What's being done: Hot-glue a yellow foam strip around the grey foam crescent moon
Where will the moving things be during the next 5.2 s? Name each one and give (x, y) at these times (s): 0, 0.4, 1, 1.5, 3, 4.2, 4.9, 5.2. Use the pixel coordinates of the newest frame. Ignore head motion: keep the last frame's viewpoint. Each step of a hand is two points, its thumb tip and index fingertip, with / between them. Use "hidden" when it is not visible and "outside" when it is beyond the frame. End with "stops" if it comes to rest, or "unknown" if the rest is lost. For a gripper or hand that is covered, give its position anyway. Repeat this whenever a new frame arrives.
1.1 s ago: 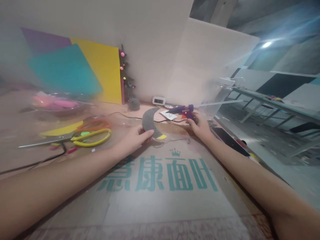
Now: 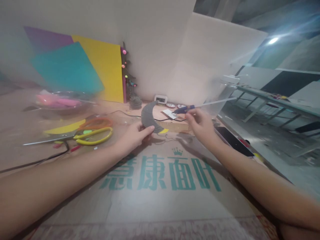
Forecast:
grey foam crescent moon with yellow tip: (147, 119) (146, 118) (151, 123) (154, 126) (155, 128) stops
left hand: (154, 128)/(150, 135) (154, 127)/(151, 133) (158, 132)/(154, 133) (156, 137)/(160, 128) (161, 141)/(161, 129) (160, 141)/(159, 127) (159, 143)/(160, 129) (158, 142)/(161, 129)
right hand: (187, 115)/(187, 118) (166, 138)/(163, 137) (168, 136)/(167, 133) (168, 137)/(168, 142) (176, 134)/(180, 141) (173, 132)/(170, 131) (167, 139)/(166, 143) (167, 141)/(166, 144)

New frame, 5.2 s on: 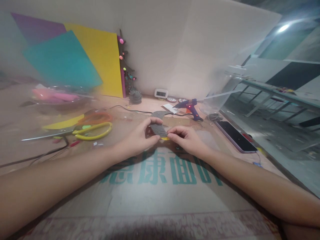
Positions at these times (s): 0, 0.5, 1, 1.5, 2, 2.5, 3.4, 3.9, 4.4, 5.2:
left hand: (159, 136)/(161, 124) (161, 138)/(162, 124) (164, 138)/(163, 126) (164, 137)/(163, 127) (165, 141)/(168, 131) (164, 140)/(166, 129) (162, 137)/(162, 127) stops
right hand: (168, 136)/(167, 139) (168, 136)/(169, 140) (167, 135)/(169, 139) (167, 138)/(167, 139) (166, 139)/(168, 140) (167, 136)/(168, 139) (171, 130)/(170, 140) (178, 125)/(173, 123) (177, 127)/(174, 124) (181, 131)/(180, 131)

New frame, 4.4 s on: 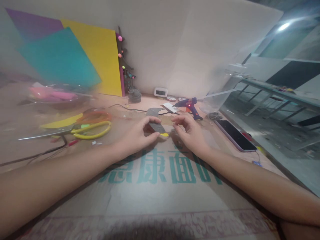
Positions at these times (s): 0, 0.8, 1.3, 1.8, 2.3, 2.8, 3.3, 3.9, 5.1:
left hand: (159, 134)/(159, 124) (159, 135)/(159, 125) (157, 133)/(158, 123) (158, 133)/(158, 123) (158, 134)/(159, 124) (158, 134)/(159, 124) (158, 134)/(159, 124) (162, 136)/(163, 126) (161, 135)/(161, 132)
right hand: (177, 126)/(173, 123) (181, 130)/(179, 130) (182, 127)/(179, 127) (178, 125)/(177, 125) (181, 130)/(180, 132) (177, 125)/(179, 124) (176, 125)/(175, 123) (164, 138)/(165, 137) (165, 138)/(166, 142)

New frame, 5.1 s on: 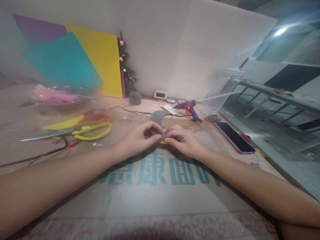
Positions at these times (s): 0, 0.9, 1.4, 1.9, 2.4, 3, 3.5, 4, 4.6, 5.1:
right hand: (164, 140)/(166, 143) (173, 128)/(169, 126) (175, 130)/(171, 125) (176, 131)/(171, 127) (179, 133)/(176, 132) (174, 129)/(171, 127) (177, 131)/(171, 127) (175, 131)/(171, 128) (178, 131)/(174, 130) (171, 131)/(168, 129)

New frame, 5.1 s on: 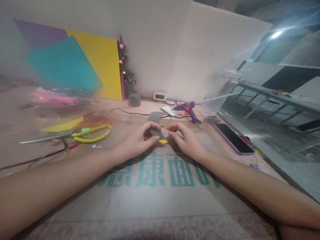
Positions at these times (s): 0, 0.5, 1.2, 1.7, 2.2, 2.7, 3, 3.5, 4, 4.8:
grey foam crescent moon with yellow tip: (154, 125) (156, 123) (154, 122) (153, 122) (153, 125) (153, 121) (153, 122) (148, 122) (144, 119) (145, 117)
left hand: (159, 136)/(160, 130) (159, 136)/(162, 131) (156, 132)/(159, 128) (156, 132)/(159, 128) (155, 129)/(161, 126) unknown
right hand: (170, 132)/(167, 130) (164, 140)/(165, 142) (167, 134)/(165, 140) (166, 136)/(166, 140) (174, 129)/(169, 127) (164, 137)/(165, 137) (166, 136)/(167, 137) (167, 136)/(169, 137) (169, 142)/(167, 142) (207, 102)/(207, 108)

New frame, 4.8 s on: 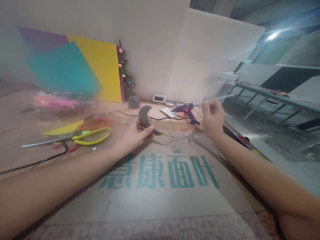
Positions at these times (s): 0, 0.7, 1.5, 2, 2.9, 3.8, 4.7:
grey foam crescent moon with yellow tip: (144, 119) (148, 120) (141, 117) (136, 113) (137, 113) (138, 114) (144, 118)
dark blue hot glue gun: (186, 109) (189, 108) (182, 123) (182, 126) (180, 127) (180, 127) (191, 111)
left hand: (156, 127)/(150, 122) (157, 130)/(154, 124) (148, 124)/(148, 116) (144, 120)/(142, 117) (146, 120)/(143, 118) (147, 121)/(145, 120) (151, 125)/(150, 121)
right hand: (205, 103)/(205, 109) (191, 118)/(191, 111) (175, 127)/(177, 130) (176, 128)/(180, 131) (173, 130)/(177, 130) (172, 130)/(176, 129) (189, 116)/(191, 114)

